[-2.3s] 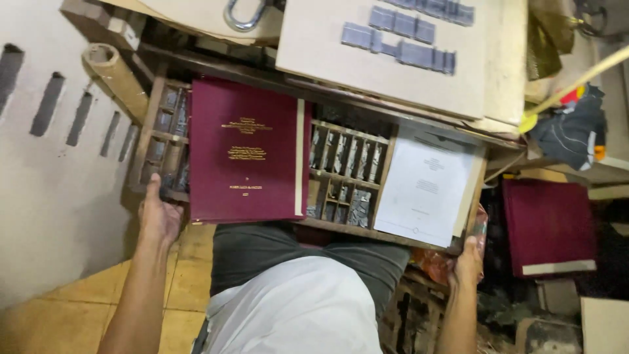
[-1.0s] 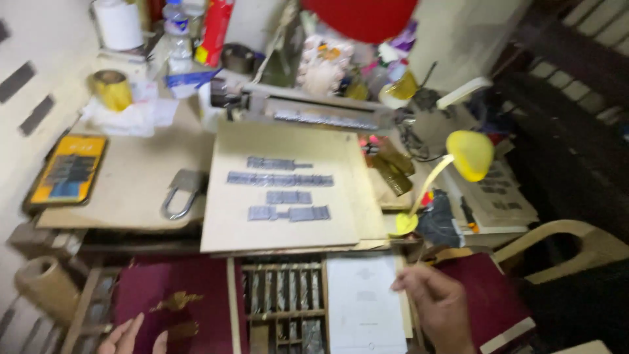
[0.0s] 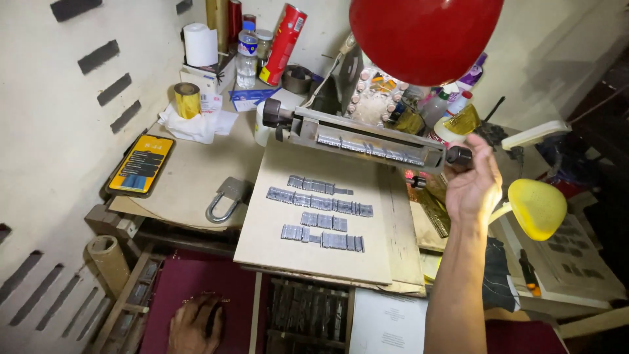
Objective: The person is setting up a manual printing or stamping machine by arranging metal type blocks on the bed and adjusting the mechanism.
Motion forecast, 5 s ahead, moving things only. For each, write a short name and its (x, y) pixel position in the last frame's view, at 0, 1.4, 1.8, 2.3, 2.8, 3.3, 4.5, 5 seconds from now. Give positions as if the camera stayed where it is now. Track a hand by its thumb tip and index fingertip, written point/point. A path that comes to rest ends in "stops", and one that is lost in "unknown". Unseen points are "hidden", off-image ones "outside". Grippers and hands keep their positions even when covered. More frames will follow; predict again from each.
beige cardboard sheet: (316, 208) (323, 212) (315, 260) (317, 243) (319, 214) (322, 208) stops
metal type row with narrow middle spacer: (322, 239) (322, 247) (317, 298) (323, 282) (323, 245) (324, 244) (322, 262) (327, 260)
short metal type row: (324, 222) (323, 231) (318, 279) (323, 264) (325, 232) (326, 230) stops
long metal type row: (319, 203) (318, 213) (313, 256) (316, 241) (321, 212) stops
metal type row with thin end spacer: (319, 186) (319, 193) (316, 231) (318, 220) (323, 195) stops
left hand: (219, 314)/(219, 298) (247, 247)/(241, 221) (229, 299)/(228, 266) (250, 304)/(239, 256) (257, 269)/(243, 235) (285, 247)/(299, 221) (295, 259)/(305, 254) (284, 228)/(294, 235)
right hand: (487, 148)/(471, 137) (404, 279)/(405, 254) (397, 332)/(403, 302) (393, 338)/(405, 303) (380, 291)/(382, 280) (373, 268)/(366, 227) (362, 278)/(351, 256) (364, 244)/(349, 230)

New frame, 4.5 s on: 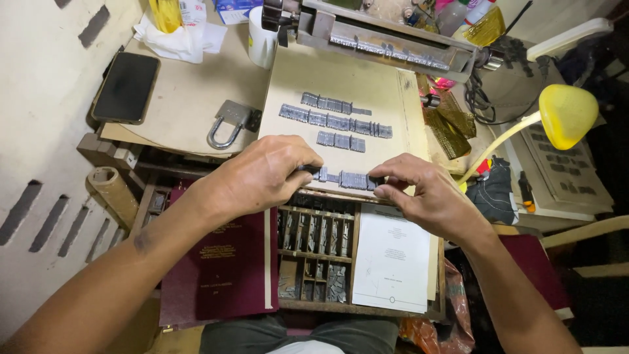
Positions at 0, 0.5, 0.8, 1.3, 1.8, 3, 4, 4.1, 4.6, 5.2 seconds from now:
short metal type row: (341, 143) (341, 142) (339, 143) (341, 161) stops
long metal type row: (336, 122) (336, 122) (336, 122) (336, 122) (336, 122) (338, 131) (338, 142) stops
metal type row with thin end spacer: (334, 105) (334, 105) (334, 105) (334, 105) (334, 105) (334, 105) (337, 105) (336, 105) (336, 111) (341, 124)
left hand: (310, 173)/(320, 169) (294, 145)/(305, 153) (296, 146)/(308, 155) (292, 162)/(305, 171) (274, 122)/(288, 104) (291, 128)/(303, 124) (300, 112)/(304, 101) (307, 110)/(311, 97) (310, 108)/(319, 99) (311, 126)/(320, 127)
right hand: (377, 191)/(365, 172) (379, 158)/(363, 146) (378, 160)/(360, 148) (383, 178)/(361, 167) (397, 148)/(398, 126) (383, 145)/(374, 131) (377, 120)/(371, 101) (371, 118)/(364, 97) (363, 119)/(357, 108) (366, 135)/(358, 122)

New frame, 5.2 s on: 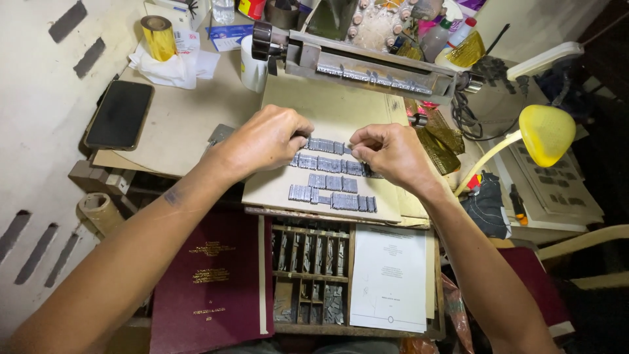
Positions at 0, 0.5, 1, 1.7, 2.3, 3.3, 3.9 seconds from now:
beige cardboard sheet: (326, 144) (326, 144) (326, 145) (320, 244) outside (331, 222) hidden
metal type row with narrow middle spacer: (332, 199) (332, 199) (329, 196) (328, 310) outside (336, 245) hidden
short metal type row: (332, 183) (332, 183) (331, 182) (329, 289) outside (337, 234) hidden
long metal type row: (329, 164) (329, 164) (325, 165) (320, 265) outside (334, 218) hidden
metal type row with thin end spacer: (331, 147) (328, 147) (329, 151) (322, 249) outside hidden hidden
left hand: (301, 149)/(311, 149) (266, 150)/(273, 130) (246, 186)/(246, 169) (219, 325)/(226, 273) outside (286, 251)/(286, 236) (282, 211)/(276, 204)
right hand: (356, 155)/(348, 144) (400, 156)/(394, 144) (425, 220)/(417, 197) (411, 340)/(390, 287) outside (384, 258)/(379, 237) (379, 225)/(380, 214)

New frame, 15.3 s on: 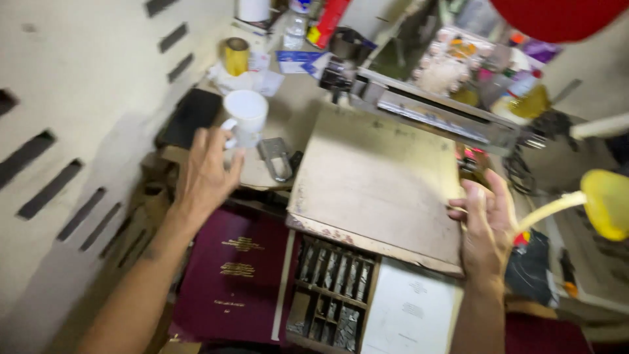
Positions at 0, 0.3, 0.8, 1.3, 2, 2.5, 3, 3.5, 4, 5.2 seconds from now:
steel padlock: (276, 158) (273, 160) (264, 148) (361, 122) (431, 88) (428, 90) (428, 106) (429, 105) stops
left hand: (246, 161)/(234, 146) (273, 192)/(276, 183) (270, 132)/(259, 134) (386, 124)/(356, 120) (516, 24)/outside (527, 21)/(504, 4) (492, 53)/(454, 50) (466, 43)/(449, 53) (465, 46)/(448, 56) (481, 44)/(458, 41)
right hand: (475, 190)/(489, 175) (535, 156)/(550, 141) (551, 131)/(530, 134) (543, 135)/(531, 121) (543, 138)/(532, 124) (540, 140)/(532, 126) (530, 144)/(533, 122) (530, 143)/(532, 120) (539, 131)/(528, 149) (494, 166)/(500, 160)

